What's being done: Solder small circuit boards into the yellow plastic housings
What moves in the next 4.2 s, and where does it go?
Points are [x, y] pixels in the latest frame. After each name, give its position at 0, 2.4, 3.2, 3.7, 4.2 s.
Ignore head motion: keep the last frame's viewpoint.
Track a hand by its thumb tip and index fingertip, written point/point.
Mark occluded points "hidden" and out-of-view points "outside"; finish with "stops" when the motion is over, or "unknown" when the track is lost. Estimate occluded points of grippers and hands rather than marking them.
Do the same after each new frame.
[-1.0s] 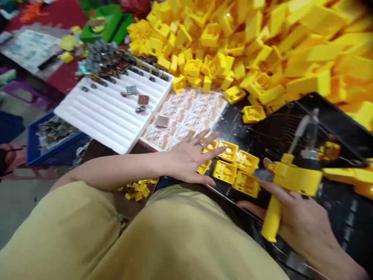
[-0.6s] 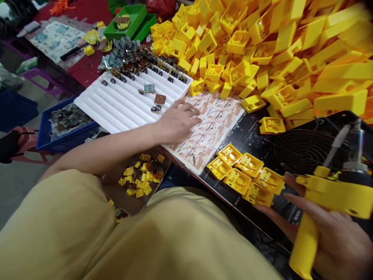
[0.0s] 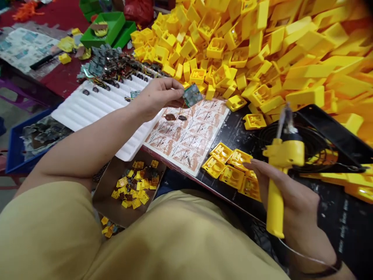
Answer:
yellow soldering gun: hidden [272, 180] [275, 178] [277, 183] [279, 187]
left hand: [182, 93]/[183, 96] [217, 144]/[214, 144] [217, 144]/[214, 145] [212, 143]/[211, 144] [211, 149]/[209, 151]

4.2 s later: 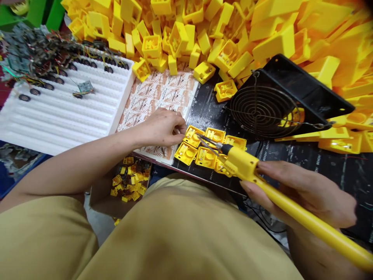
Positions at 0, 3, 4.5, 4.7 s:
yellow soldering gun: [242, 163] [244, 140] hidden [240, 169]
left hand: [180, 135]/[179, 137] [150, 134]/[148, 139] [174, 146]/[174, 148] [175, 144]/[175, 146]
right hand: [242, 178]/[253, 165] [221, 165]/[215, 158] unknown

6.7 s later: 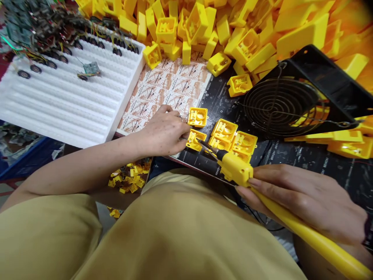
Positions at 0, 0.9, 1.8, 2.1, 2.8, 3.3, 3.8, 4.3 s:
yellow soldering gun: [236, 169] [236, 163] hidden hidden [257, 112] [280, 115] hidden hidden
small wired circuit board: [91, 69] [91, 69] [91, 69] [91, 69] [130, 69] hidden hidden hidden
left hand: [184, 138]/[180, 141] [187, 131]/[185, 135] [188, 133]/[184, 136] [163, 100]/[165, 92] [121, 30]/[129, 35] [195, 119]/[194, 123] [183, 129]/[182, 131] [186, 129]/[186, 131]
right hand: [248, 189]/[253, 187] [243, 181]/[247, 179] unknown

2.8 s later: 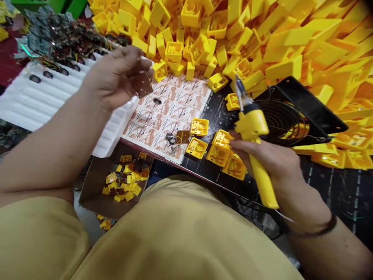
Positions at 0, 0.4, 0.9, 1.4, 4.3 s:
yellow soldering gun: [252, 126] [271, 129] hidden hidden [270, 174]
left hand: [140, 52]/[144, 56] [198, 129]/[197, 132] [186, 137]/[184, 139] [189, 138]/[187, 139] [212, 138]/[206, 141]
right hand: [233, 149]/[227, 144] [238, 153]/[241, 149] unknown

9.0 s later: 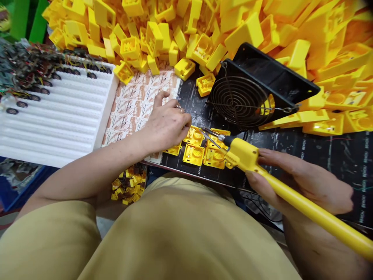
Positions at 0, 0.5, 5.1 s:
yellow soldering gun: [237, 154] [226, 153] hidden
left hand: [186, 124]/[183, 130] [192, 126]/[184, 134] [189, 145]/[183, 147]

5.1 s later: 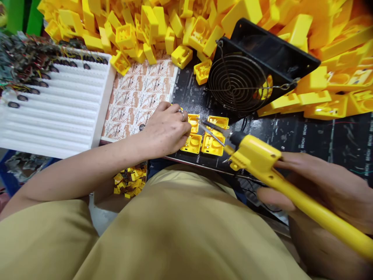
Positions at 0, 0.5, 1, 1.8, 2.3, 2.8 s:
yellow soldering gun: hidden [236, 122] [218, 117] [209, 152] [202, 177] [214, 173]
yellow plastic housing: [192, 124] [192, 124] [189, 121] [184, 119] stops
yellow plastic housing: [192, 143] [192, 143] [182, 144] [179, 147] stops
yellow plastic housing: [217, 124] [214, 124] [204, 122] [202, 119] stops
yellow plastic housing: [213, 144] [211, 143] [201, 140] [197, 136] stops
left hand: [186, 133]/[181, 136] [171, 120]/[167, 117] [172, 124]/[175, 125] [166, 143]/[164, 147] stops

